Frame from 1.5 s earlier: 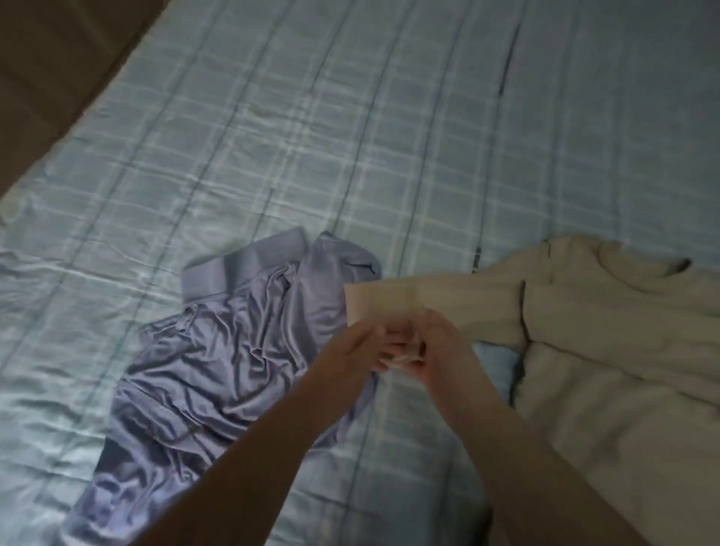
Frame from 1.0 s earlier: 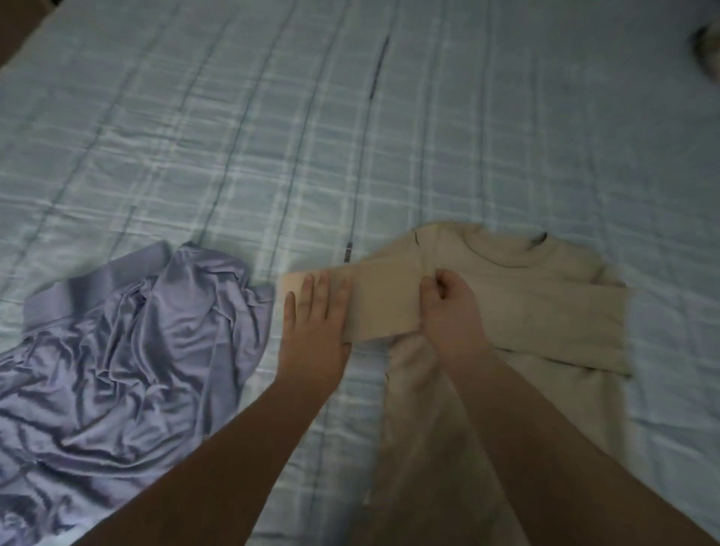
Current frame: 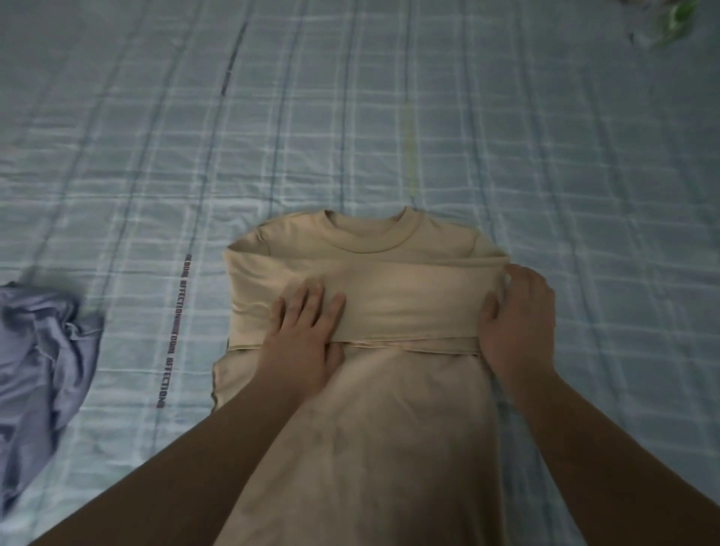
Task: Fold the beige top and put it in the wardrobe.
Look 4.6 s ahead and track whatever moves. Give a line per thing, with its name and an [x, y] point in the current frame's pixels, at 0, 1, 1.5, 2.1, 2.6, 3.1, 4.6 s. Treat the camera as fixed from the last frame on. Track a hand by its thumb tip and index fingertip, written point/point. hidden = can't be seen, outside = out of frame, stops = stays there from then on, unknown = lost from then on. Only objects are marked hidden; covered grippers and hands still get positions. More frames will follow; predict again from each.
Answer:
beige long-sleeved top: [369, 377] [351, 433] [340, 491] outside [332, 534] [352, 387] [358, 373]
left hand: [341, 344]/[339, 295] outside outside outside outside/[70, 545] [203, 294]/[202, 290] [271, 416]/[273, 372]
right hand: [493, 297]/[509, 273] outside outside outside outside/[593, 514] [497, 297]/[503, 309] [452, 423]/[465, 381]

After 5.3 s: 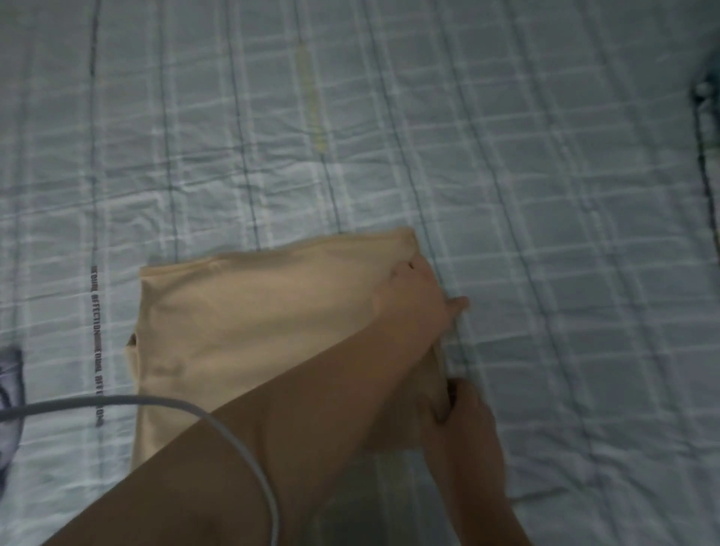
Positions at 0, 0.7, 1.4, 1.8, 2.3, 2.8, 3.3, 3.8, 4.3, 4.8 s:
beige long-sleeved top: [287, 343] [242, 365] [211, 357] [219, 355] [219, 355] [219, 355] [219, 355] [215, 354] [222, 457] [183, 432]
left hand: [461, 296]/[411, 265] [252, 284]/[272, 240] [117, 324]/[129, 288] [145, 411]/[144, 356] [172, 436]/[166, 385] [181, 345]/[170, 303] [172, 478]/[164, 405] [148, 472]/[156, 402] outside/[166, 521] [61, 423]/[118, 431]
right hand: [420, 403]/[439, 400] [236, 445]/[247, 417] [88, 497]/[107, 451] [205, 411]/[211, 367] [221, 420]/[229, 369] [232, 336]/[244, 289] [227, 462]/[222, 403] [273, 442]/[247, 394] outside/[263, 518] [238, 427]/[252, 428]

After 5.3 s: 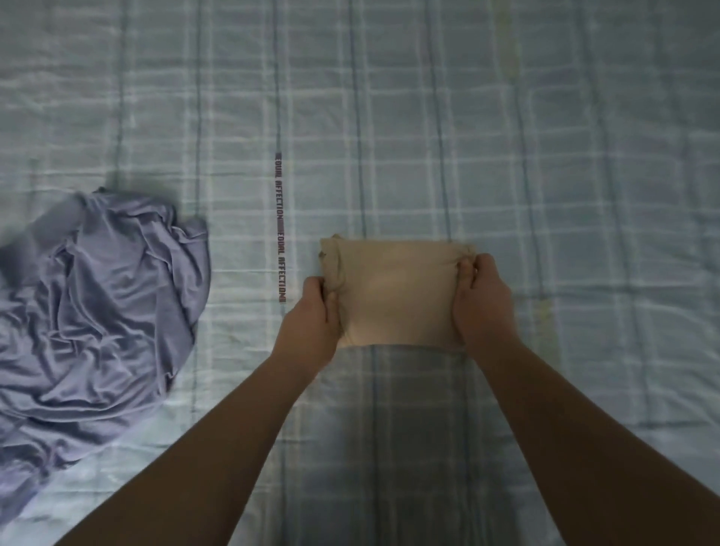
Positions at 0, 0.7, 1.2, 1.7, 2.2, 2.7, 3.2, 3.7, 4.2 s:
beige long-sleeved top: [398, 293] [397, 293] [398, 292] [406, 314] hidden hidden hidden hidden hidden
left hand: [334, 289]/[330, 292] [379, 296]/[368, 254] [328, 279]/[300, 282] [358, 301]/[344, 317] unknown
right hand: [466, 258]/[468, 275] [417, 299]/[433, 258] [470, 283]/[489, 271] [454, 294]/[457, 306] unknown

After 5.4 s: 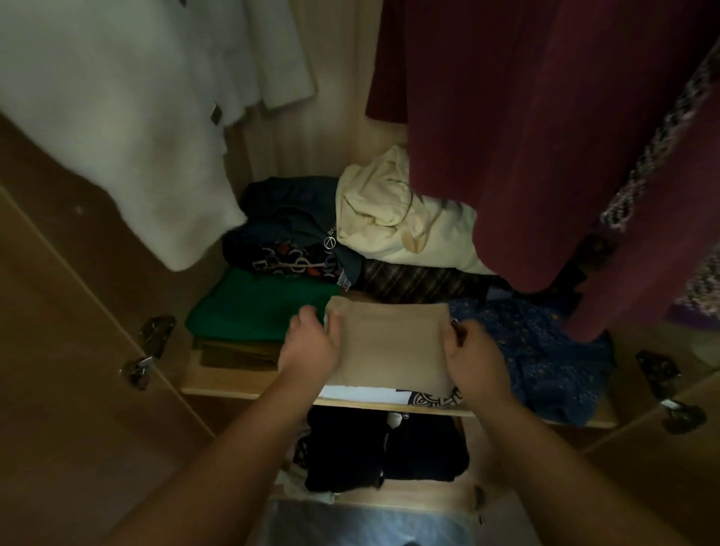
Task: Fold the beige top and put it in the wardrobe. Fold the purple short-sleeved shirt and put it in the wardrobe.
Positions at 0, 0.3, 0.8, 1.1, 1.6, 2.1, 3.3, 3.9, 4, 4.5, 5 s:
left hand: [334, 313]/[316, 315] [378, 347]/[372, 313] [380, 355]/[378, 320] outside/[534, 479] unknown
right hand: [447, 324]/[452, 339] [400, 344]/[407, 314] [443, 373]/[455, 335] outside unknown

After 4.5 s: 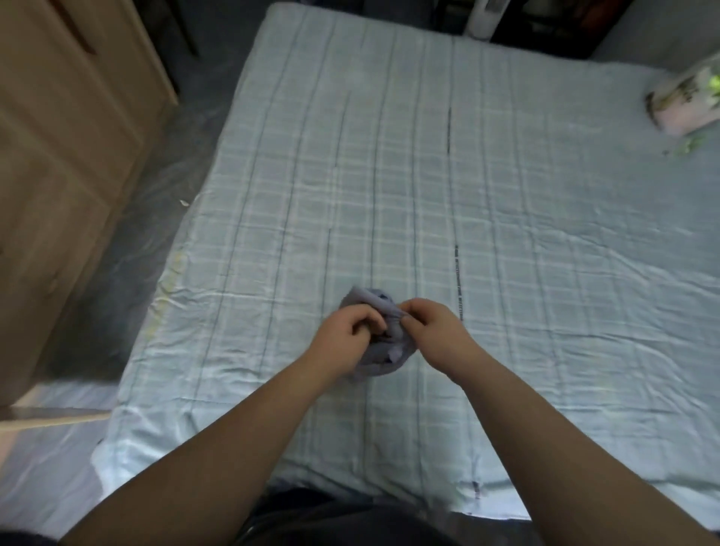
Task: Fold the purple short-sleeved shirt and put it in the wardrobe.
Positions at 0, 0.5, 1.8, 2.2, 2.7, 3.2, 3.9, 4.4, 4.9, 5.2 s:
purple short-sleeved polo shirt: [380, 334] [552, 437] outside outside outside outside outside outside [680, 512] [588, 396]
left hand: [358, 329]/[382, 328] [527, 446]/[488, 386] unknown
right hand: [400, 317]/[392, 322] [655, 424]/[646, 430] unknown

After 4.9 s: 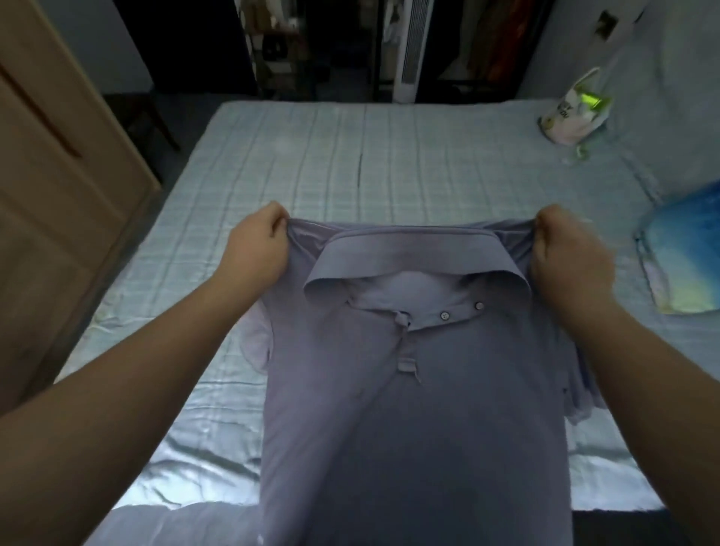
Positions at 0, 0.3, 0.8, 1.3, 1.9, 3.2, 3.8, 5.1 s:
purple short-sleeved polo shirt: [416, 400] [423, 349] [399, 309] [398, 308] [406, 314] [404, 329] [404, 334] [390, 310]
left hand: [276, 221]/[282, 229] [325, 233]/[325, 239] [341, 240]/[339, 243] [341, 243]/[338, 240] [363, 340]/[362, 328] [307, 432]/[331, 403] [325, 458]/[331, 436] [287, 290]/[285, 294]
right hand: [543, 229]/[543, 234] [485, 229]/[486, 235] [436, 234]/[442, 238] [435, 239]/[441, 236] [445, 345]/[446, 335] [526, 424]/[503, 399] [506, 459]/[494, 432] [323, 276]/[325, 270]

